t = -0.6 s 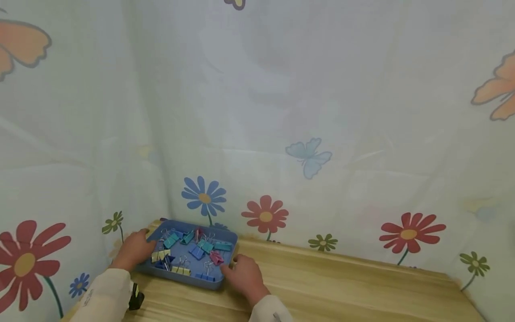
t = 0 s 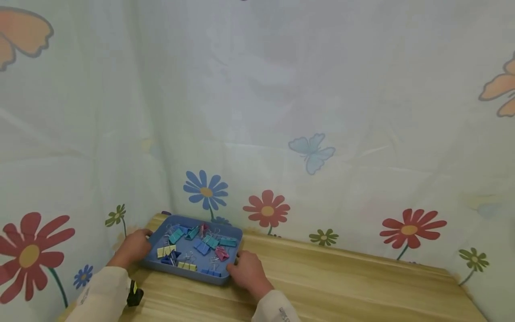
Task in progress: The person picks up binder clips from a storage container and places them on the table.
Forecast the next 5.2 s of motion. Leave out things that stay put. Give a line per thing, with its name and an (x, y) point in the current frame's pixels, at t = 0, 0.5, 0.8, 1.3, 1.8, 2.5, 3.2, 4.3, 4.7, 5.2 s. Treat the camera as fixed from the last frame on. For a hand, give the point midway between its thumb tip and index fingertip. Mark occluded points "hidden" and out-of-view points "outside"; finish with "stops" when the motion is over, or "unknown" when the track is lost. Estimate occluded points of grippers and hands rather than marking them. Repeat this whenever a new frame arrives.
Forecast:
blue plastic tray: (192, 250) (211, 257) (228, 264) (264, 275) (280, 280) stops
blue binder clip: (211, 273) (211, 273) (211, 273) (211, 273) (211, 273) (211, 273) (314, 315) (339, 277) stops
right hand: (238, 257) (258, 268) (278, 273) (317, 283) (333, 288) (311, 285) (307, 298) (350, 262) (351, 259) (347, 254)

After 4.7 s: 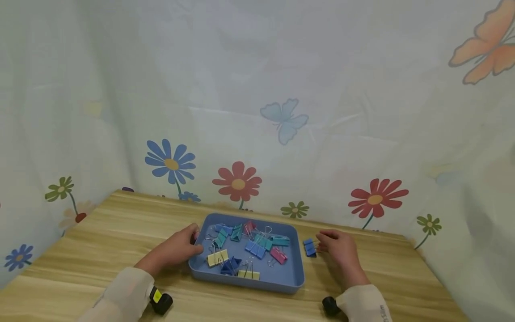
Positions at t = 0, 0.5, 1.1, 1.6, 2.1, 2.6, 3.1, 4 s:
pink binder clip: (278, 256) (278, 256) (278, 256) (275, 258) (278, 262) (295, 246) (311, 249) (313, 263)
right hand: (321, 231) (317, 227) (278, 246) (276, 255) (281, 250) (301, 234) (321, 237) (324, 256)

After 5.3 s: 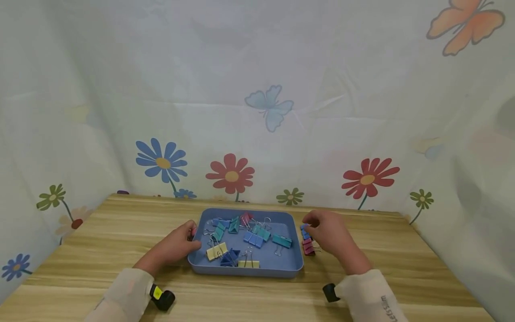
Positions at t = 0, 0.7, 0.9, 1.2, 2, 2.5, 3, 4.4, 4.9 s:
teal binder clip: (282, 241) (277, 241) (277, 245) (279, 245) (311, 224) (329, 232) (329, 239) (323, 238) (323, 238)
right hand: (307, 224) (281, 239) (282, 241) (283, 239) (323, 212) (343, 221) (343, 232) (342, 228) (321, 214)

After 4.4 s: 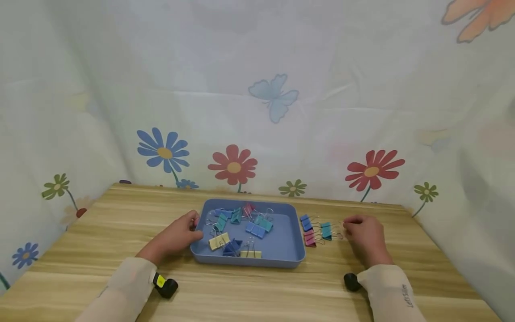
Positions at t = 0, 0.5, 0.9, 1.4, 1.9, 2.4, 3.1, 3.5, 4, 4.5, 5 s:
yellow binder clip: (251, 254) (251, 254) (251, 254) (249, 254) (259, 253) (281, 237) (314, 245) (313, 257) stops
right hand: (345, 221) (324, 206) (280, 223) (252, 240) (261, 239) (289, 224) (324, 229) (322, 240) (321, 240) (322, 240) (326, 235)

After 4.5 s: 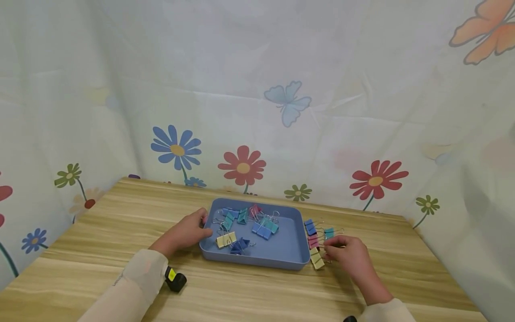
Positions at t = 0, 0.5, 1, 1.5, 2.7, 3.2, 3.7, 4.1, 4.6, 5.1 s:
blue binder clip: (262, 231) (262, 231) (262, 231) (262, 231) (260, 239) (258, 234) (262, 222) (283, 224) (311, 224) (336, 240)
right hand: (326, 244) (331, 238) (311, 227) (286, 217) (267, 219) (268, 218) (275, 210) (295, 209) (326, 210) (348, 222)

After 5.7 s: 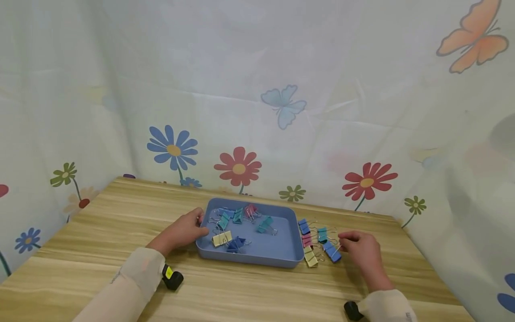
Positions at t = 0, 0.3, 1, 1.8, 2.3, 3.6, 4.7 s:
teal binder clip: (265, 224) (265, 224) (265, 224) (265, 224) (265, 224) (263, 226) (306, 229)
right hand: (342, 235) (341, 238) (342, 237) (314, 215) (287, 219) (275, 227) (318, 221)

